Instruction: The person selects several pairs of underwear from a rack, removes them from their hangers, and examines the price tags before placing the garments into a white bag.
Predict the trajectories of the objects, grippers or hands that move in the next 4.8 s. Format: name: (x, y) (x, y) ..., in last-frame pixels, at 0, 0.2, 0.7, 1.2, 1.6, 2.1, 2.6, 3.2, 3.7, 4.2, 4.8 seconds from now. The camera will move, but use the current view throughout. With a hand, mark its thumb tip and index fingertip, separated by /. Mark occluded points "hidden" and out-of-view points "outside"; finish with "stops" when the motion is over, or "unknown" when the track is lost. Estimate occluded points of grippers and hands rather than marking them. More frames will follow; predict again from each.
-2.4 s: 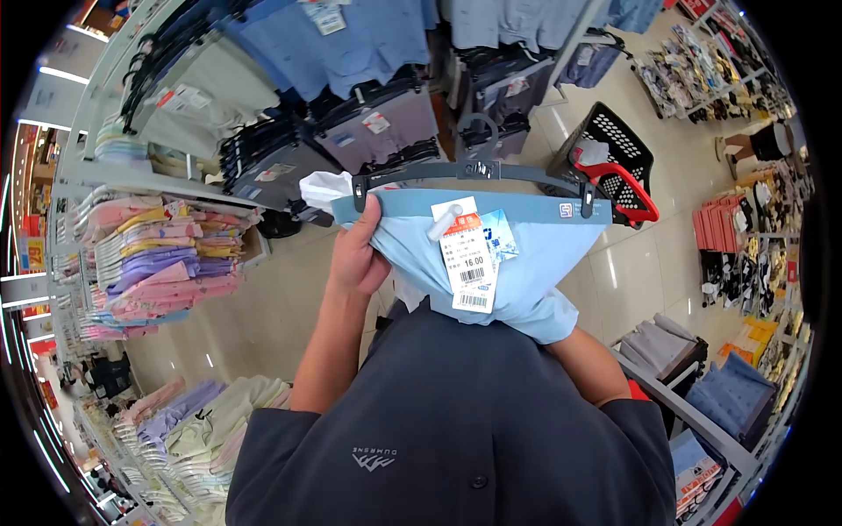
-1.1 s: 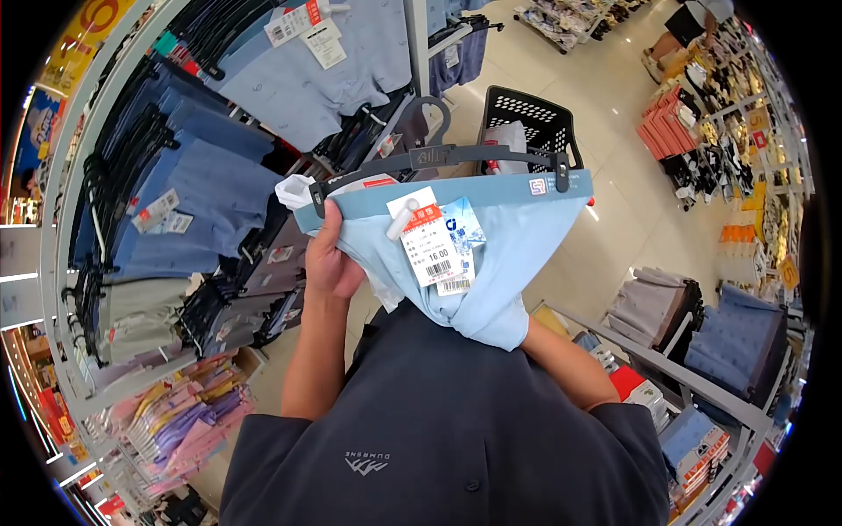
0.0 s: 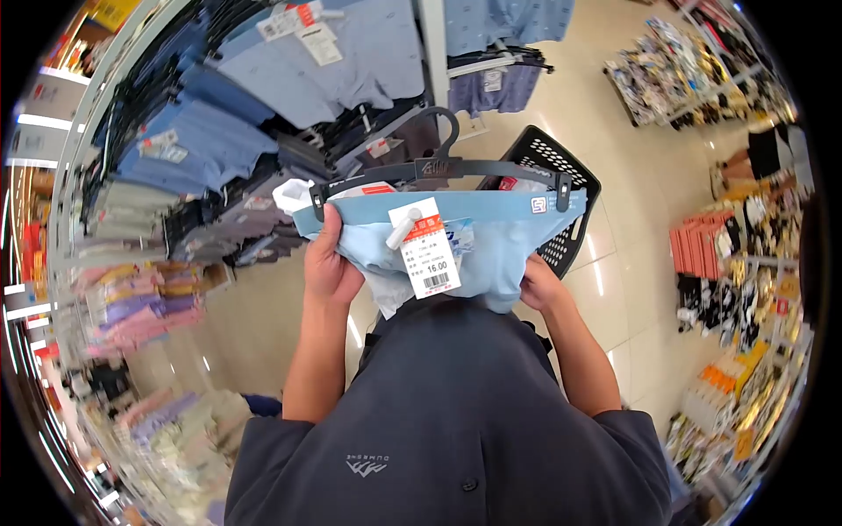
light blue underwear: (454, 243) (454, 259) (424, 268) (349, 295) (312, 310) (345, 287) (354, 287) (351, 318) (353, 335) (329, 338) (398, 313)
black clip hanger: (438, 167) (425, 182) (368, 196) (351, 236) (305, 283) (359, 232) (385, 234) (369, 299) (359, 306) (327, 313) (349, 319)
white plastic bag with red logo: (297, 197) (294, 241) (267, 279) (251, 296) (247, 312) (276, 308) (270, 311) (249, 327) (269, 312) (261, 319) (267, 323)
left hand: (319, 209)/(364, 194) (318, 242)/(354, 221) (288, 267)/(321, 247) (281, 293)/(298, 281) (285, 321)/(294, 300) (316, 332)/(320, 301) (294, 323)/(316, 298) (310, 327)/(304, 300) (316, 328)/(316, 308) (310, 331)/(319, 322) (327, 339)/(320, 322)
right hand: (498, 269)/(490, 246) (487, 302)/(473, 275) (469, 316)/(451, 294) (391, 276)/(386, 241) (355, 267)/(367, 269) (430, 204)/(443, 218) (445, 210)/(456, 221) (406, 290)/(418, 293) (403, 288)/(416, 288) (309, 338)/(289, 305) (257, 375)/(261, 366)

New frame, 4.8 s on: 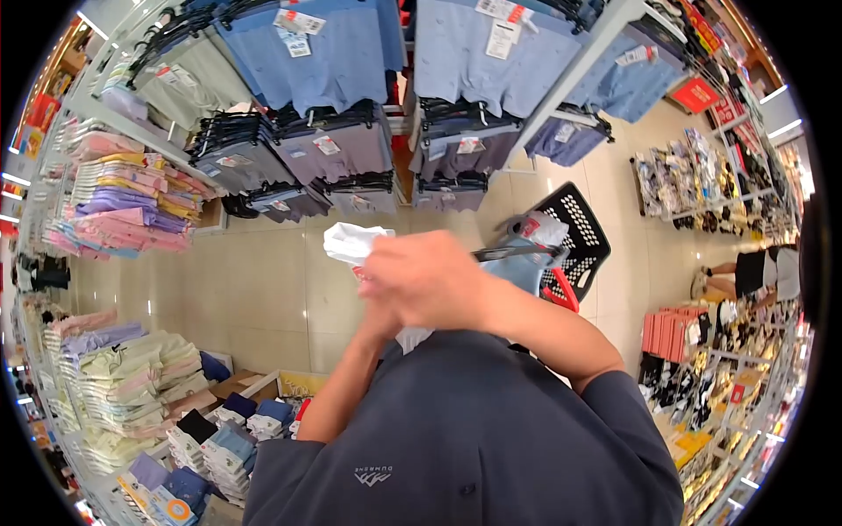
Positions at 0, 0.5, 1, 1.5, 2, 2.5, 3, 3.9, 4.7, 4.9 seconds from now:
light blue underwear: (516, 270) (452, 286) (371, 308) (321, 324) (223, 274) (173, 220) (169, 202) (165, 207) (181, 247) (200, 260)
black clip hanger: (500, 252) (372, 311) (303, 310) (259, 339) (195, 106) (157, 72) (167, 55) stops
white plastic bag with red logo: (355, 246) (414, 242) (334, 252) (277, 282) (187, 262) (143, 227) (144, 200) (132, 227) (161, 214) (165, 218)
left hand: (422, 282)/(425, 262) (462, 289)/(453, 273) (390, 297)/(388, 299) (326, 318)/(323, 317) (215, 270)/(216, 279) (155, 225)/(169, 231) (157, 194)/(168, 196) (133, 235)/(155, 230) (162, 256)/(173, 253) (176, 258)/(187, 255)
right hand: (372, 285)/(389, 274) (277, 398)/(285, 372) (372, 275)/(377, 264) (295, 303)/(300, 295) (226, 104)/(235, 101) (176, 60)/(185, 52) (177, 202)/(178, 197) (175, 171)/(175, 180) (183, 254)/(194, 245) (210, 268)/(220, 257)

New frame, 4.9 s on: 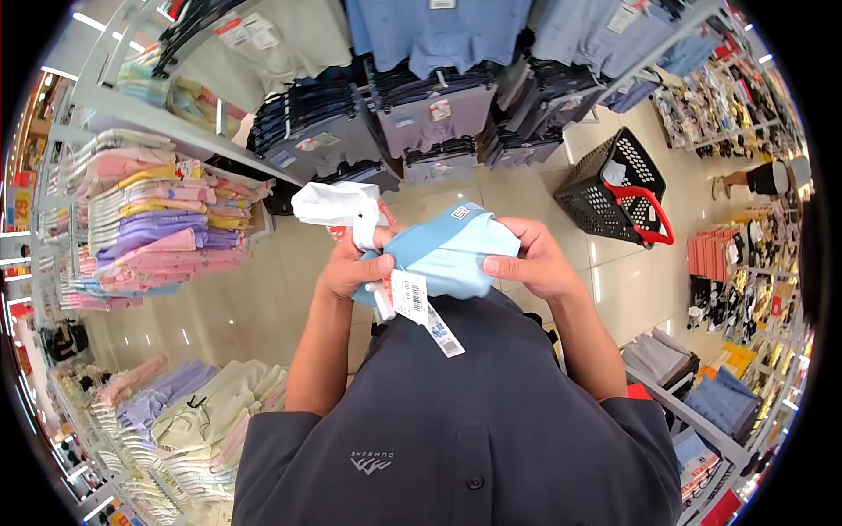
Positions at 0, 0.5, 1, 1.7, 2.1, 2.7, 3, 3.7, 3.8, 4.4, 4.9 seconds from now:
light blue underwear: (447, 256) (573, 257) (647, 246) (664, 154) (662, 134) (684, 180) (695, 205) (671, 208) (665, 207) (664, 213) (668, 185)
white plastic bag with red logo: (342, 210) (529, 178) (619, 161) (641, 102) (624, 72) (674, 135) (687, 169) (646, 170) (634, 175) (597, 185) (609, 160)
left hand: (392, 265)/(399, 256) (514, 226)/(514, 214) (621, 193)/(614, 190) (631, 122)/(635, 131) (632, 104)/(631, 109) (687, 173)/(683, 175) (697, 219)/(690, 211) (671, 231)/(663, 216) (662, 235)/(654, 219) (649, 210)/(642, 207) (649, 186)/(643, 183)
right hand: (486, 262)/(478, 245) (600, 297)/(579, 297) (664, 287)/(648, 299) (686, 164)/(675, 153) (682, 131)/(679, 130) (695, 179)/(685, 161) (706, 200)/(696, 194) (685, 214)/(685, 206) (686, 211)/(688, 205) (694, 233)/(696, 223) (690, 186)/(696, 185)

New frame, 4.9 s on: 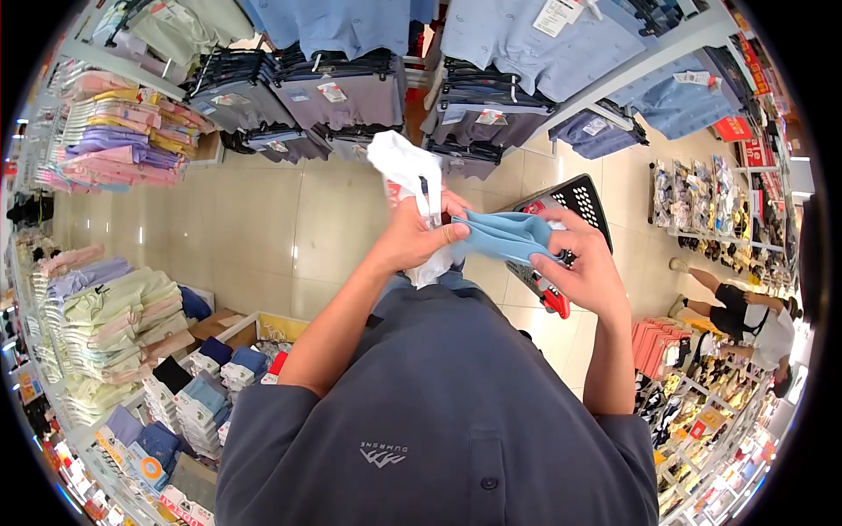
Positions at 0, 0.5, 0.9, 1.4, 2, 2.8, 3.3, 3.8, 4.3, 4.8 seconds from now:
light blue underwear: (504, 238) (504, 252) (520, 259) (550, 222) (497, 245) (549, 246) (527, 250) (491, 251) (488, 238) (506, 246)
white plastic bag with red logo: (409, 178) (391, 173) (410, 156) (468, 174) (437, 184) (442, 141) (477, 185) (453, 189) (428, 186) (402, 188)
left hand: (468, 230)/(465, 223) (468, 220)/(459, 210) (459, 251)/(480, 185) (497, 262)/(509, 194) (482, 199)/(491, 199) (481, 193)/(494, 189) (512, 270)/(507, 217) (517, 273)/(512, 204) (496, 255)/(483, 191) (434, 189)/(459, 195)
right hand: (543, 254)/(561, 257) (544, 254)/(556, 254) (573, 279)/(571, 283) (589, 192)/(573, 195) (563, 229)/(527, 221) (611, 239)/(608, 221) (579, 217)/(566, 207) (527, 238)/(497, 237) (509, 257)/(476, 226) (540, 263)/(504, 219)

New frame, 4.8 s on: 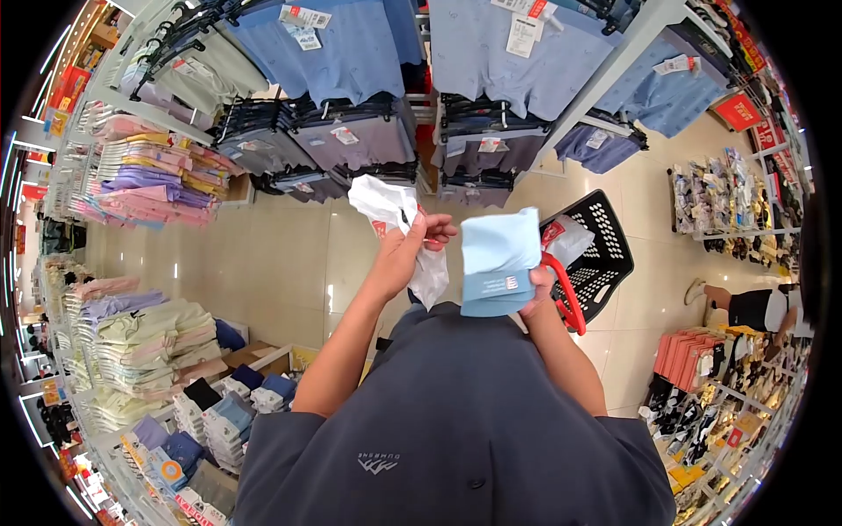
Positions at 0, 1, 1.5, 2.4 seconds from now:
light blue underwear: (500, 263) (475, 258) (414, 263) hidden
white plastic bag with red logo: (395, 217) (436, 224) (421, 244) (409, 251)
left hand: (420, 215)/(448, 220) (438, 233)/(452, 216) (385, 224)/(405, 217) (401, 243)/(398, 252)
right hand: (532, 276)/(498, 239) (479, 278)/(472, 252) (464, 244)/(460, 230) (569, 309)/(581, 300)

